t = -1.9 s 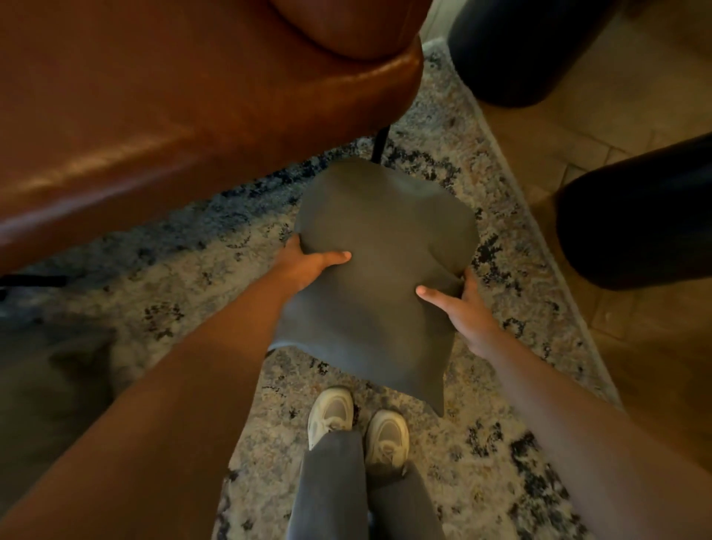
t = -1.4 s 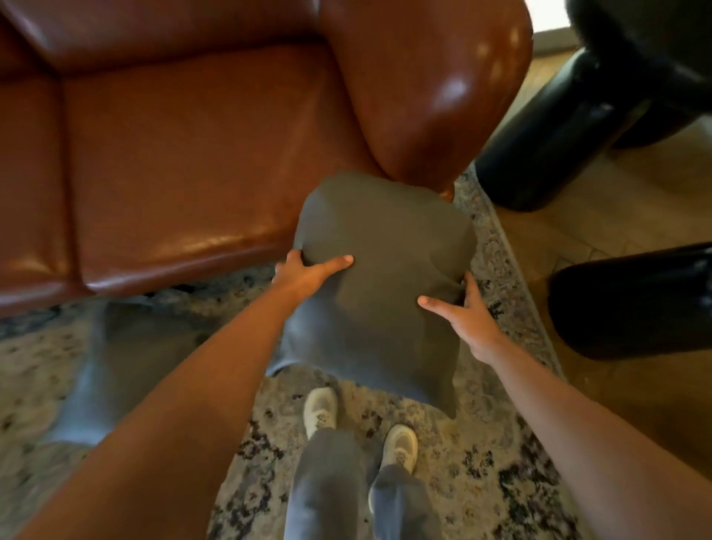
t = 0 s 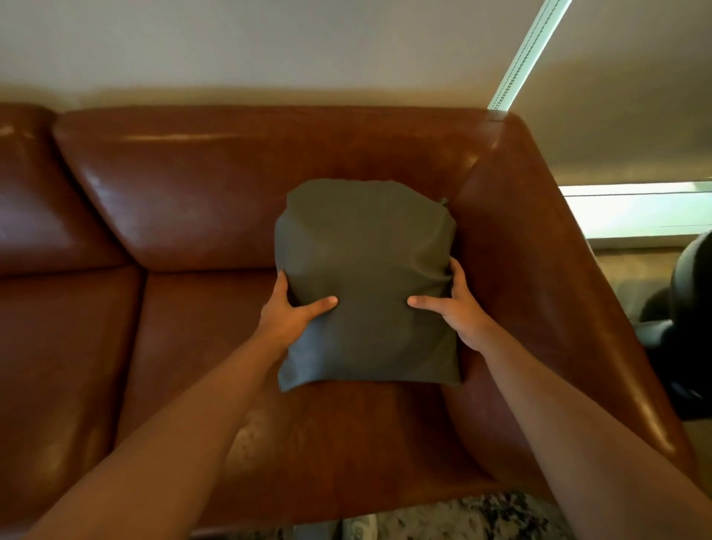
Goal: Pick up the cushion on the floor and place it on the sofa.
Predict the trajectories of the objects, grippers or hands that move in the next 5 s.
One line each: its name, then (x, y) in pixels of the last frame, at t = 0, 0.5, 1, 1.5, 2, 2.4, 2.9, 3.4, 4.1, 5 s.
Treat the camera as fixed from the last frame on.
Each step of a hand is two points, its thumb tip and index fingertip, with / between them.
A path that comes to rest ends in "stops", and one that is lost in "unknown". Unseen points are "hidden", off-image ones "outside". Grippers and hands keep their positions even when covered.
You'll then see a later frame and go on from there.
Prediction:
gray cushion: outside outside outside outside outside outside outside outside outside (43, 437)
left hand: (336, 296)/(291, 262) (339, 298)/(282, 266) (280, 317)/(220, 289) (60, 535)/outside outside outside outside outside outside outside
right hand: (405, 300)/(441, 254) (392, 298)/(432, 257) (344, 339)/(402, 286) outside/(265, 477) outside outside outside outside outside outside/(36, 449)

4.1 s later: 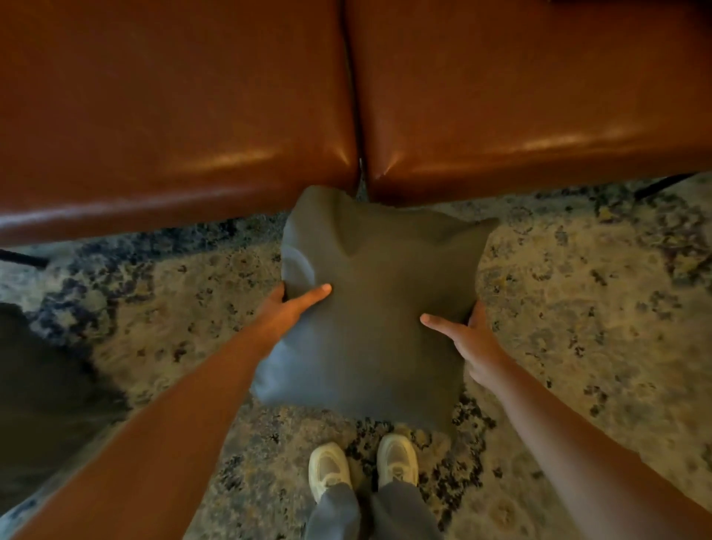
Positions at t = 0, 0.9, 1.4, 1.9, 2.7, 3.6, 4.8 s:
gray cushion: (373, 312) outside outside outside outside stops
left hand: (329, 284)/(307, 279) outside outside outside outside unknown
right hand: (422, 313)/(460, 289) outside outside outside outside unknown

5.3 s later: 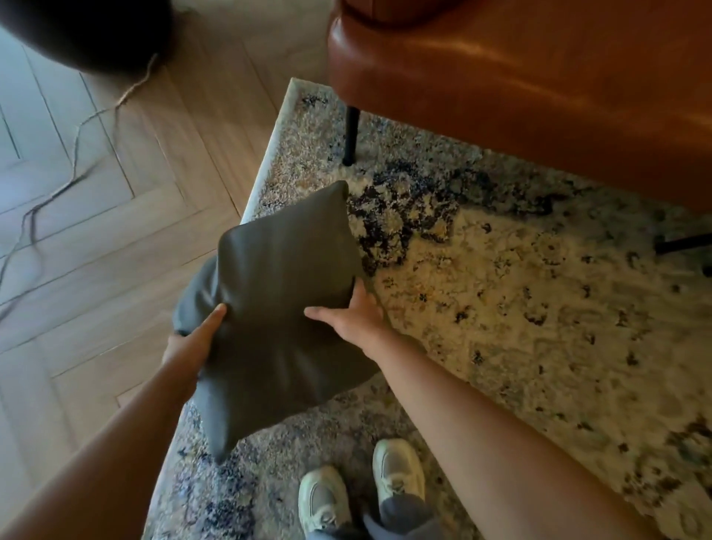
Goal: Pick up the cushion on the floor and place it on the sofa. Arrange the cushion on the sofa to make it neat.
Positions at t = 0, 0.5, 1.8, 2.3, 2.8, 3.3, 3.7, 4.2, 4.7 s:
gray cushion: (284, 317) (314, 292) hidden outside outside outside outside outside outside
left hand: (224, 300)/(195, 329) (228, 271)/(201, 284) unknown
right hand: (300, 305)/(355, 277) (342, 276)/(406, 238) unknown

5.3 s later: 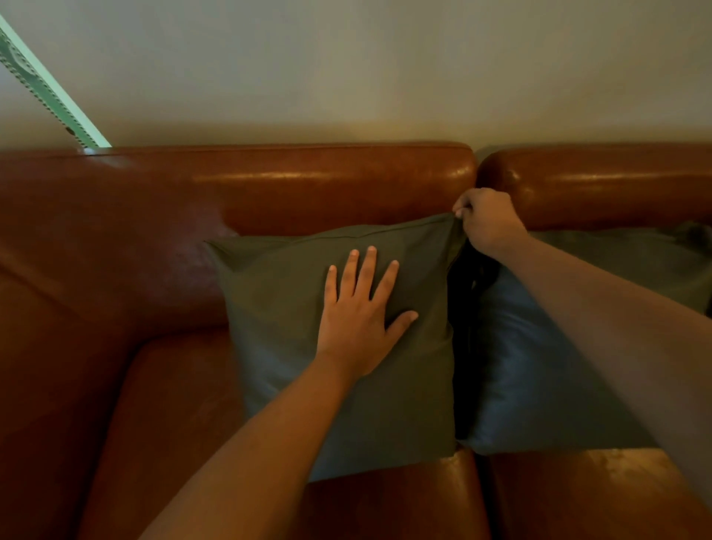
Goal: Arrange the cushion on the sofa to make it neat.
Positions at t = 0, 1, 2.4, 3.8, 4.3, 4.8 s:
gray cushion: (347, 345) (352, 342) (346, 339) (333, 349) stops
left hand: (411, 310)/(389, 263) (458, 241)/(440, 210) (413, 225)/(413, 199) (238, 249)/(243, 246) (233, 267)/(221, 258) (236, 267)/(213, 277)
right hand: (471, 205)/(460, 210) (447, 320)/(446, 312) (436, 229)/(433, 219) (286, 251)/(290, 228) (278, 249)/(287, 248) (257, 242)/(261, 232)

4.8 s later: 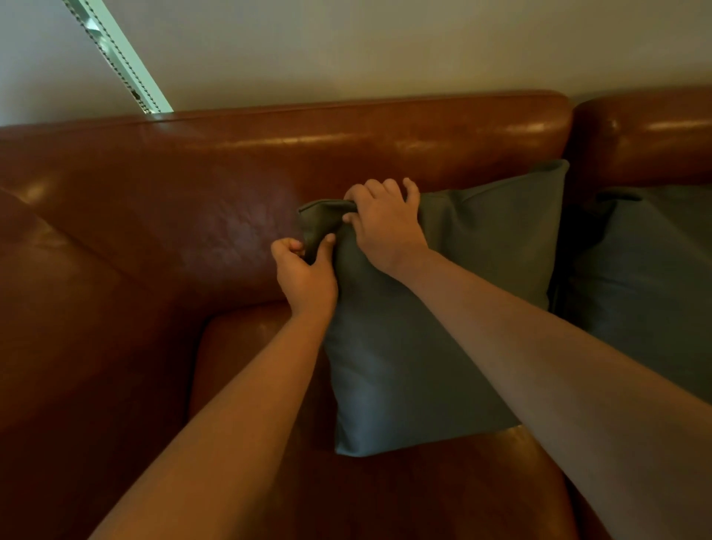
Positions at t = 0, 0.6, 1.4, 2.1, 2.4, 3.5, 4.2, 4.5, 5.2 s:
gray cushion: (436, 312) (442, 309) (429, 299) (433, 291) (435, 294) (429, 275) (456, 295) (457, 299) (442, 295)
left hand: (328, 234)/(304, 246) (408, 276)/(384, 234) (320, 381)/(314, 363) (330, 439)/(328, 430) (340, 358)/(318, 342) (522, 364)/(529, 312) (490, 322)/(488, 279) (448, 291)/(434, 239) (439, 282)/(427, 238)
right hand: (350, 206)/(350, 196) (415, 300)/(428, 245) (395, 284)/(412, 233) (349, 356)/(338, 304) (353, 343)/(347, 301) (526, 419)/(530, 410) (501, 342)/(524, 305) (450, 291)/(462, 239) (440, 280)/(447, 236)

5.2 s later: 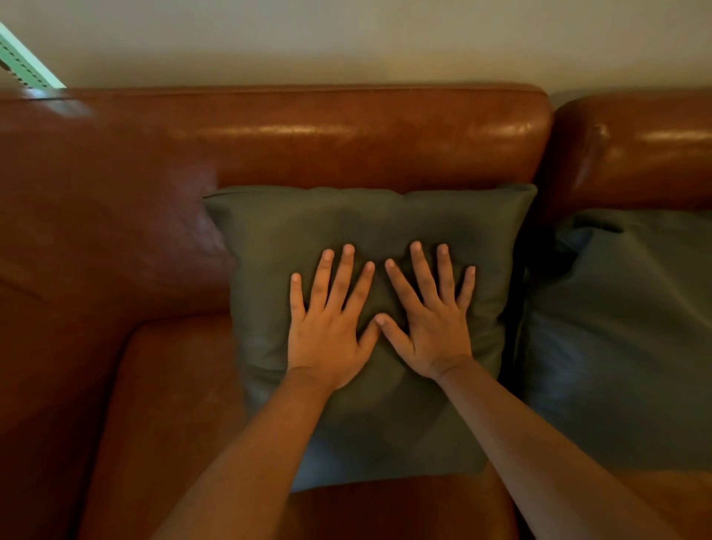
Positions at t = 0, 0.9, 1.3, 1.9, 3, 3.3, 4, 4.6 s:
gray cushion: (629, 340) (629, 340) (629, 340) (629, 340) (629, 340) (630, 343) (696, 369) (649, 340)
gray cushion: (369, 332) (368, 346) (371, 348) (375, 336) (420, 347) stops
left hand: (377, 311)/(365, 258) (307, 201)/(291, 199) (321, 206)/(305, 203) (405, 311)/(397, 260) (608, 198)/(574, 196) (608, 239)/(578, 238) (688, 301)/(667, 296) (591, 230)/(596, 206)
right hand: (377, 309)/(390, 256) (430, 193)/(431, 188) (438, 199)/(444, 182) (410, 316)/(434, 265) (702, 253)/(698, 202) (686, 273)/(662, 241) outside/(682, 265) (656, 253)/(640, 231)

